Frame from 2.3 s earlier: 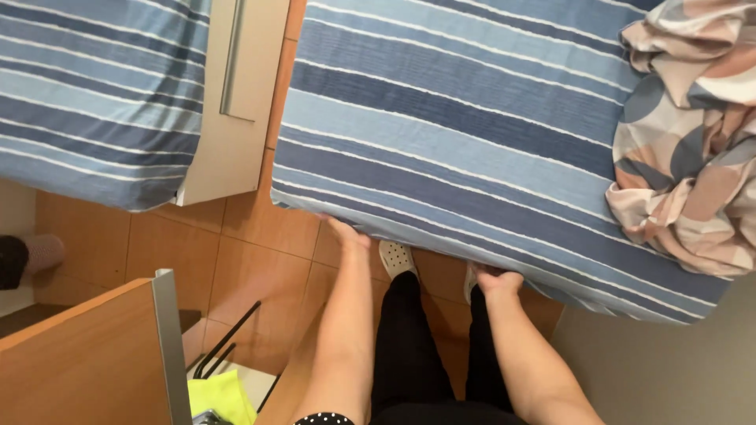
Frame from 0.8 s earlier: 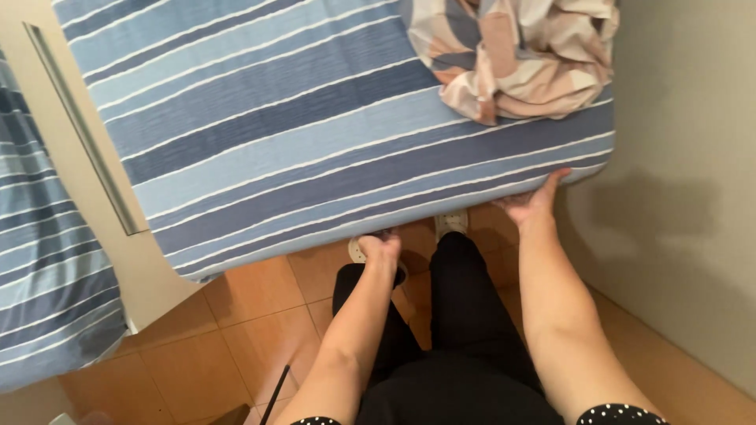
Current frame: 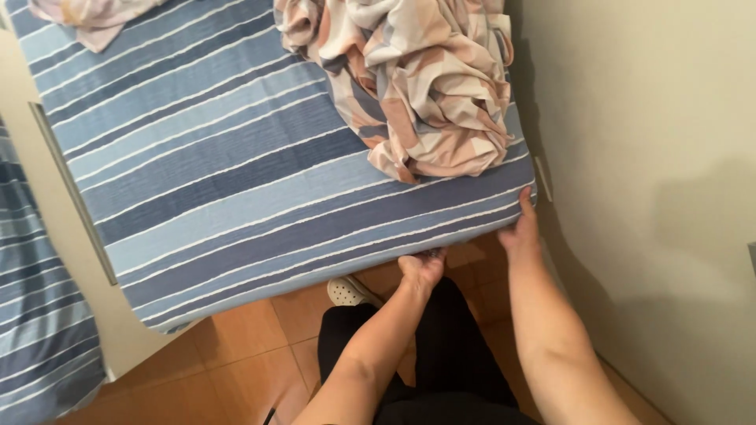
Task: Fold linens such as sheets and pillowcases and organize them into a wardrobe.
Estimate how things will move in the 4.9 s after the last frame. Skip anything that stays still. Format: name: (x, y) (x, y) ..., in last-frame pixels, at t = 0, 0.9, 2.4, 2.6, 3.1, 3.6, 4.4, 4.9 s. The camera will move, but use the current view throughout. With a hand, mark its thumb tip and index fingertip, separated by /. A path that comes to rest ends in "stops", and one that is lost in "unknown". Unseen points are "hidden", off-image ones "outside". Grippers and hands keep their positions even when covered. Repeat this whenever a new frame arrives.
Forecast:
peach and grey patterned sheet: (413, 83) (334, 147) (173, 216) (174, 199) (111, 221) (94, 229) (74, 227) outside
large pink diamond-patterned sheet: (94, 17) (94, 17) (94, 17) outside (35, 172) (77, 179) outside outside
pink diamond-patterned pillowcase: hidden hidden hidden hidden (249, 1) outside (154, 21) (288, 119)
left hand: (403, 243)/(418, 231) (312, 227)/(317, 213) (207, 260)/(191, 254) (223, 256)/(206, 246) (214, 231)/(208, 217) (206, 252)/(191, 248) (22, 222)/(31, 192) (270, 169)/(258, 161)
right hand: (529, 189)/(513, 185) (338, 166)/(340, 146) (327, 21)/outside (343, 4)/outside (259, 253)/(245, 249) (344, 41)/(351, 9) outside (339, 148)/(319, 125)

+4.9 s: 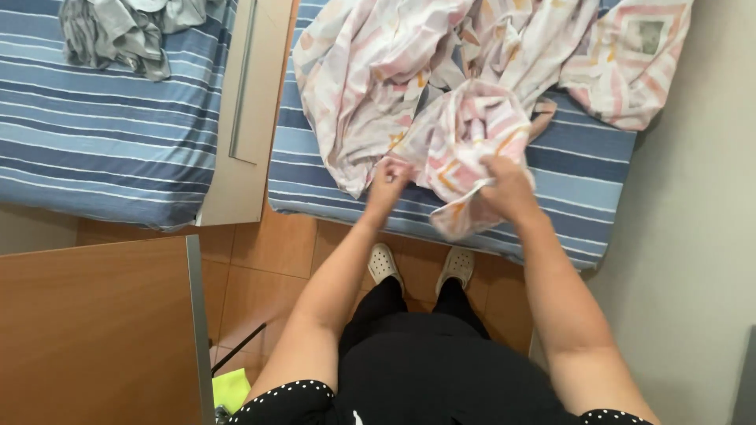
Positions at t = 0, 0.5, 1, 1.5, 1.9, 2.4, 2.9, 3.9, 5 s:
pink diamond-patterned pillowcase: (472, 148) (456, 178) (457, 177) (446, 170) (423, 164) (408, 129) (424, 153) (438, 162) (403, 162)
left hand: (407, 170)/(392, 160) (422, 164)/(424, 163) (446, 211)/(441, 204) (422, 174)/(423, 151) (375, 146)/(378, 130) (327, 123)/(333, 103) (425, 151)/(416, 108) (408, 139)/(413, 123) (385, 140)/(394, 127)
right hand: (485, 185)/(480, 163) (470, 198)/(474, 185) (481, 195)/(521, 148) (466, 130)/(471, 105) (444, 158)/(436, 135) (470, 103)/(466, 78) (444, 132)/(433, 122) (463, 140)/(455, 120) (430, 145)/(426, 138)

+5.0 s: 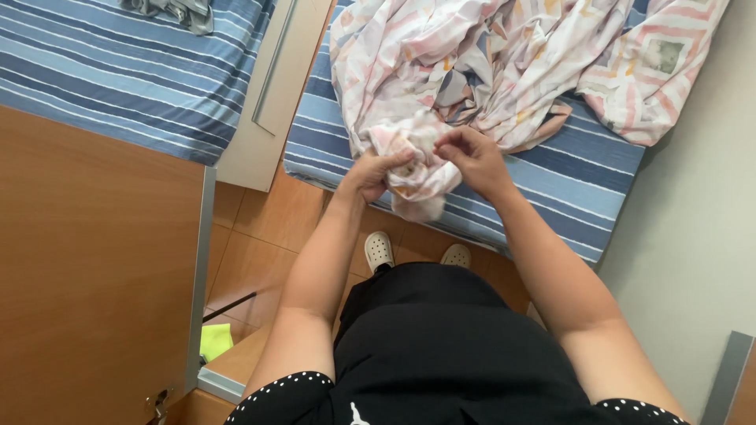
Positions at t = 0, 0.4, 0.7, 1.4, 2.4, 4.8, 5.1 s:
pink diamond-patterned pillowcase: (413, 165) (417, 164) (432, 162) (401, 152) (444, 141) (488, 16) (470, 98)
left hand: (400, 141)/(410, 130) (387, 132)/(399, 116) (399, 167)/(401, 149) (379, 136)/(383, 110) (398, 162)/(402, 141) outside (487, 131)/(495, 113)
right hand: (442, 153)/(440, 147) (452, 142)/(455, 121) (465, 117)/(468, 100) (459, 128)/(454, 120) (504, 83)/(524, 73) outside/(749, 10) (482, 152)/(504, 90)

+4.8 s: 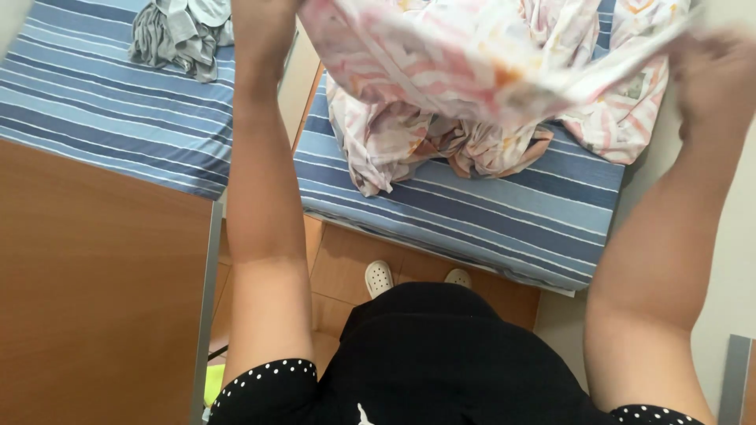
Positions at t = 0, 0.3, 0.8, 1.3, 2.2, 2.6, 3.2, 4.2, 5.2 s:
pink diamond-patterned pillowcase: (461, 59) (451, 128) (556, 213) (495, 200) (507, 236) (522, 243) (505, 227) (512, 232) (507, 217)
left hand: (312, 4)/outside (469, 155)/(474, 139) (402, 127)/(405, 122) (405, 114)/(390, 97) (396, 187)/(374, 188) (403, 177)/(409, 179) (409, 135)/(401, 119) (393, 233)/(392, 228) (330, 211)/(323, 203)
right hand: (695, 47)/(682, 43) (466, 175)/(481, 120) (725, 206)/(701, 208) (755, 175)/(739, 176) (503, 277)/(521, 260) (473, 237)/(480, 223) (473, 173)/(495, 142) (648, 136)/(643, 130) (603, 109)/(613, 93)

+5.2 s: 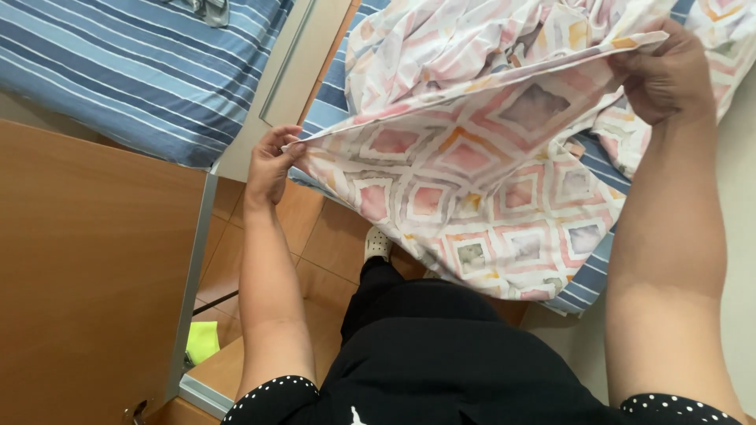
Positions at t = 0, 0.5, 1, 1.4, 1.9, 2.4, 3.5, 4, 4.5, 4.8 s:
pink diamond-patterned pillowcase: (484, 171) (478, 153) (454, 121) (484, 133) (471, 141) (536, 124) (517, 127) (511, 132) (520, 125) (517, 131)
left hand: (303, 143)/(297, 134) (316, 154)/(315, 139) (307, 128)/(304, 108) (312, 133)/(318, 123) (312, 125)/(307, 111) (308, 111)/(308, 94) (383, 65)/(380, 51) (397, 60)/(393, 63) (396, 69)/(392, 72) (380, 88)/(375, 96)
right hand: (612, 60)/(627, 41) outside/(595, 1) unknown

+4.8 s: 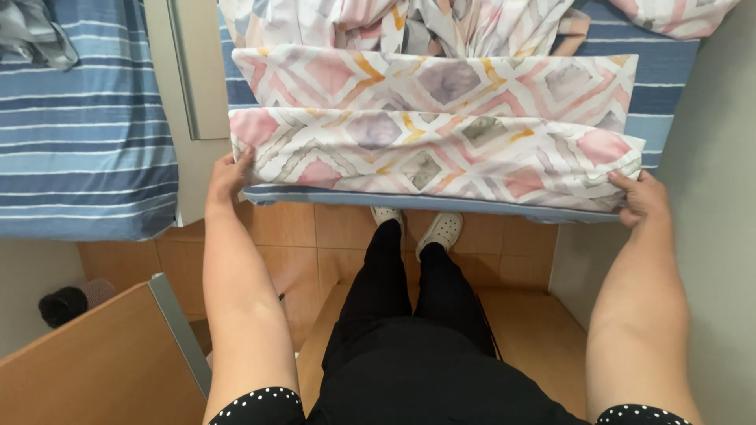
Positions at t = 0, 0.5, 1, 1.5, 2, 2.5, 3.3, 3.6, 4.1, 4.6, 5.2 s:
pink diamond-patterned pillowcase: (435, 128) (431, 102) (438, 137) (444, 170) (437, 175) (460, 51) (461, 123) (461, 144) (374, 171) (371, 183) (380, 142)
left hand: (251, 148)/(254, 154) (247, 168)/(235, 175) (238, 155)/(229, 161) (256, 139)/(249, 132) (273, 152)/(272, 123) (186, 59)/(188, 53) (438, 177)/(444, 153) (462, 193)/(456, 158) (256, 161)/(284, 139) (305, 196)/(313, 165) (340, 183)/(309, 176)
right hand: (610, 173)/(616, 168) (617, 185)/(635, 176) (635, 160)/(637, 156) (636, 145)/(644, 134) (598, 148)/(596, 123) (731, 125)/(733, 111) (589, 201)/(566, 196) (596, 188)/(609, 169) (363, 253)/(353, 227) (365, 164)/(379, 137) (391, 80)/(394, 73)

